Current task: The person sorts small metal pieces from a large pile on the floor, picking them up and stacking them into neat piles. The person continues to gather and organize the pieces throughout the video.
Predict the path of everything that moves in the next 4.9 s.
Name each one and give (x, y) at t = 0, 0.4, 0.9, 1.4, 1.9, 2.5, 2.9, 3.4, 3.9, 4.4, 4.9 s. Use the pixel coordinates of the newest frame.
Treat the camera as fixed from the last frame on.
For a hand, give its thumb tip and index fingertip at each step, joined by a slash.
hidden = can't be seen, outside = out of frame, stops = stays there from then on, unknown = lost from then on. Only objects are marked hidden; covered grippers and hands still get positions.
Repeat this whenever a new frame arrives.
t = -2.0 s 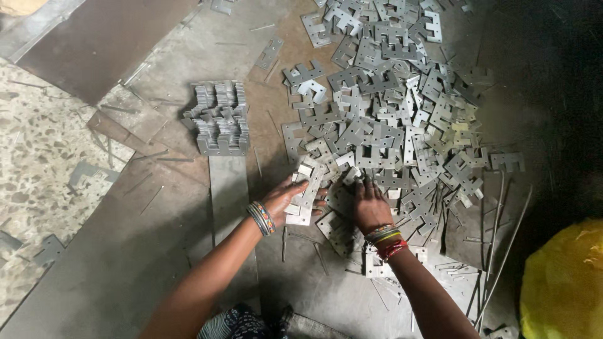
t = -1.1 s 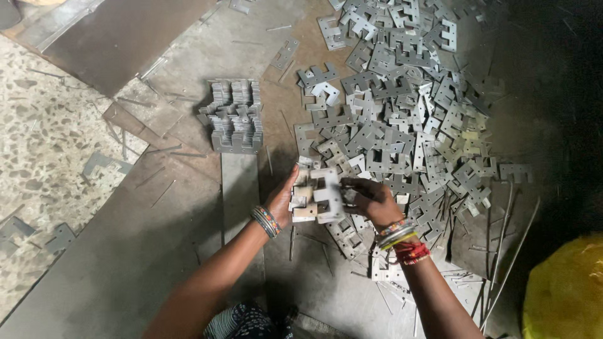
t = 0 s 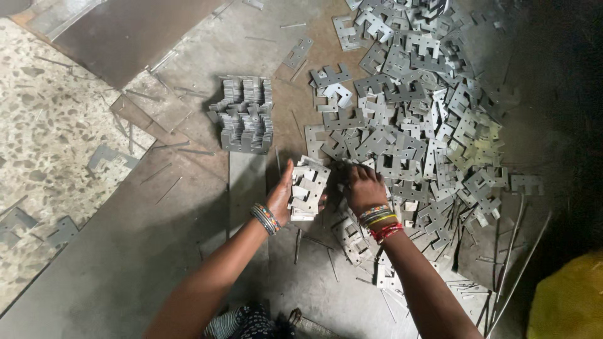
stack of E-shaped metal plates: (307, 189) (308, 191) (317, 202) (311, 204) (314, 213) (320, 211) (313, 211) (317, 208) (318, 208) (318, 208) (308, 205)
left hand: (288, 161)/(318, 173) (301, 175)/(320, 178) (306, 169)/(335, 185) (313, 181)/(327, 192) (308, 181)/(329, 198) (320, 185)/(336, 199) (307, 178)/(324, 188) (320, 190)/(328, 192) (321, 198)/(330, 194) (319, 186)/(330, 190) (298, 181)/(321, 189)
right hand: (340, 188)/(352, 164) (354, 192)/(353, 180) (353, 255)/(363, 232) (361, 238)/(365, 229) (372, 224)/(379, 210) (377, 196)/(383, 182) (371, 206)/(372, 185) (384, 184)/(386, 173) (378, 191)/(376, 183) (371, 189)/(369, 175) (388, 141)/(367, 127)

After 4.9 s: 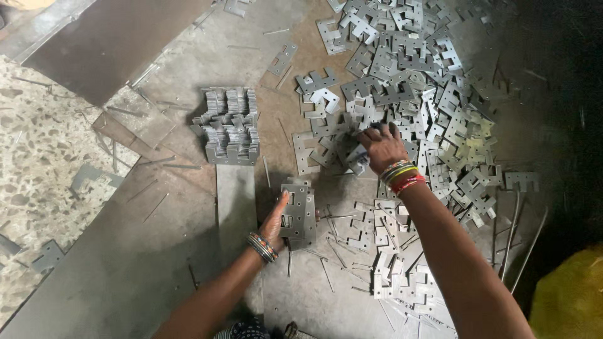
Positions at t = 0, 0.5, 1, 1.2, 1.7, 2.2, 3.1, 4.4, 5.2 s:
stack of E-shaped metal plates: (298, 215) (312, 213) (312, 208) (311, 207) (304, 209) (300, 212) (300, 217) (302, 223) (275, 216)
left hand: (286, 191)/(310, 198) (305, 192)/(322, 200) (307, 196)/(315, 193) (310, 195)/(321, 196) (301, 187)/(315, 192) (297, 192)/(310, 196) (281, 181)/(311, 196) (294, 188)/(309, 192) (270, 209)/(271, 204)
right hand: (375, 146)/(353, 133) (380, 174)/(370, 153) (370, 197)/(361, 182) (359, 161)/(367, 145) (362, 189)/(368, 171) (356, 210)/(354, 196) (348, 210)/(359, 184) (345, 210)/(353, 186) (339, 194)/(343, 185)

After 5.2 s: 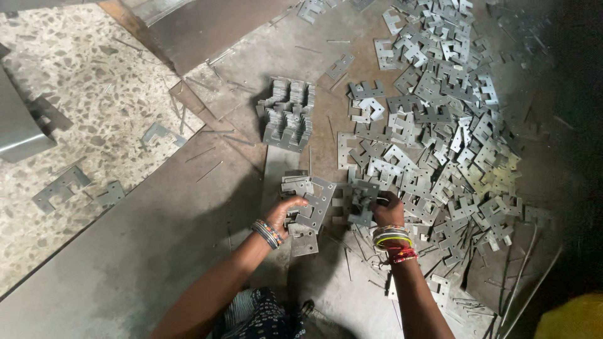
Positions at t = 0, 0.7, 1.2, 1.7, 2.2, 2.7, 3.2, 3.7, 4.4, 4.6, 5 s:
stack of E-shaped metal plates: (306, 211) (282, 207) (296, 163) (288, 154) (283, 145) (284, 151) (279, 155) hidden hidden hidden hidden
long row of stacked metal plates: (288, 113) (288, 113) (288, 113) (288, 113) (280, 105) (286, 113) (281, 123) (288, 126) stops
E-shaped metal plate: (363, 202) (334, 195) hidden hidden hidden hidden hidden hidden hidden hidden hidden
left hand: (303, 203)/(304, 199) (280, 197)/(281, 194) (294, 182)/(286, 152) (273, 168)/(239, 121) (267, 147)/(230, 106) (267, 106)/(259, 89) (284, 120)/(264, 96) (379, 179)/(385, 167) (367, 178)/(364, 152) (340, 186)/(339, 165) (341, 197)/(358, 183)
right hand: (366, 203)/(370, 197) (342, 200)/(343, 186) (300, 187)/(322, 149) (299, 174)/(317, 142) (285, 168)/(315, 132) (278, 154)/(316, 112) (312, 158)/(333, 125) (412, 201)/(421, 176) (405, 215)/(410, 213) (412, 223)/(418, 218) (428, 236)/(426, 229)

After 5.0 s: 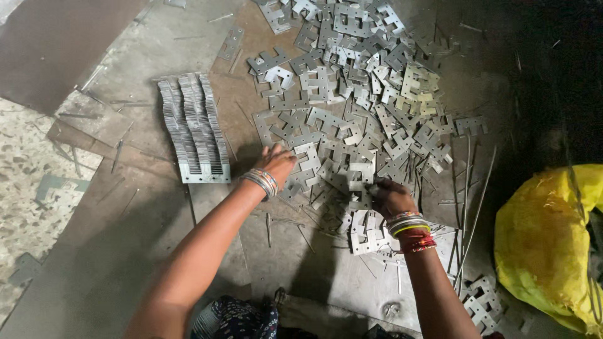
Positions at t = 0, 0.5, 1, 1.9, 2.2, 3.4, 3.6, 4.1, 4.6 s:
stack of E-shaped metal plates: hidden (291, 189) (279, 188) (261, 188) (264, 190) (250, 192) (248, 190) (245, 193) (231, 196)
left hand: (280, 183)/(292, 163) (297, 179)/(296, 170) (273, 159)/(293, 172) (239, 162)/(262, 159) (238, 163)/(264, 158) (239, 171)/(248, 159) (242, 168)/(243, 156) (223, 167)/(253, 172) (223, 180)/(241, 177)
right hand: (376, 189)/(373, 182) (336, 186)/(342, 165) (337, 162)/(325, 145) (302, 173)/(302, 158) (320, 140)/(324, 113) (306, 158)/(292, 142) (292, 156)/(282, 145) (287, 164)/(276, 151) (254, 135)/(255, 122)

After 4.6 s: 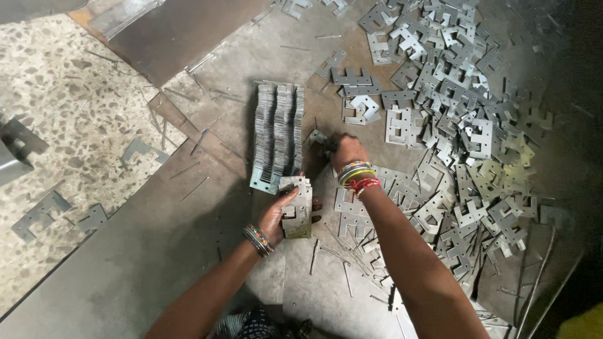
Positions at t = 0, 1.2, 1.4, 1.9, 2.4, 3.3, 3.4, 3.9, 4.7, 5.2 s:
stack of E-shaped metal plates: (296, 207) (298, 214) (304, 214) (306, 226) (313, 234) (337, 246) (344, 252) (352, 261) (350, 262) (355, 261)
E-shaped metal plate: hidden hidden hidden hidden hidden hidden hidden hidden (419, 281) (430, 274)
left hand: (295, 190)/(310, 192) (277, 176)/(311, 193) (287, 176)/(309, 186) (300, 207)/(322, 205) (317, 209)/(329, 215) (338, 217)/(346, 216) (336, 212)/(354, 222) (360, 250)/(375, 250) (359, 238)/(369, 250) (364, 241)/(375, 250)
right hand: (329, 153)/(332, 141) (341, 170)/(336, 154) (352, 201)/(351, 180) (365, 205)/(360, 195) (353, 240)/(357, 217) (403, 281)/(407, 270) (407, 295)/(412, 279) (426, 307)/(421, 291) (410, 286)/(425, 265) (444, 277)/(443, 266)

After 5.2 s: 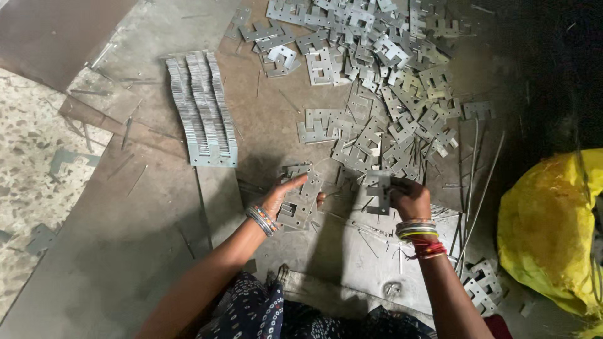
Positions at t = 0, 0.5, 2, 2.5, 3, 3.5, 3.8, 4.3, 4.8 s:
stack of E-shaped metal plates: (300, 197) (302, 196) (302, 195) (299, 193) (298, 193) (289, 194) (285, 192) (286, 190) (296, 192)
E-shaped metal plate: (378, 192) (318, 192) hidden hidden hidden hidden hidden hidden hidden
E-shaped metal plate: hidden hidden (359, 188) (335, 182) hidden hidden hidden hidden hidden
left hand: (302, 176)/(318, 183) (300, 173)/(312, 176) (302, 175)/(316, 186) (293, 163)/(307, 174) (290, 165)/(304, 170) (282, 168)/(302, 177) (281, 173)/(295, 175) (278, 170)/(291, 171) (288, 171)/(302, 178)
right hand: (389, 191)/(388, 182) (354, 194)/(353, 180) (370, 202)/(373, 180) (351, 191)/(353, 182) (338, 189)/(335, 174) (326, 182)/(344, 158) (340, 166)/(346, 155) (335, 175)/(336, 156) (363, 189)/(363, 186)

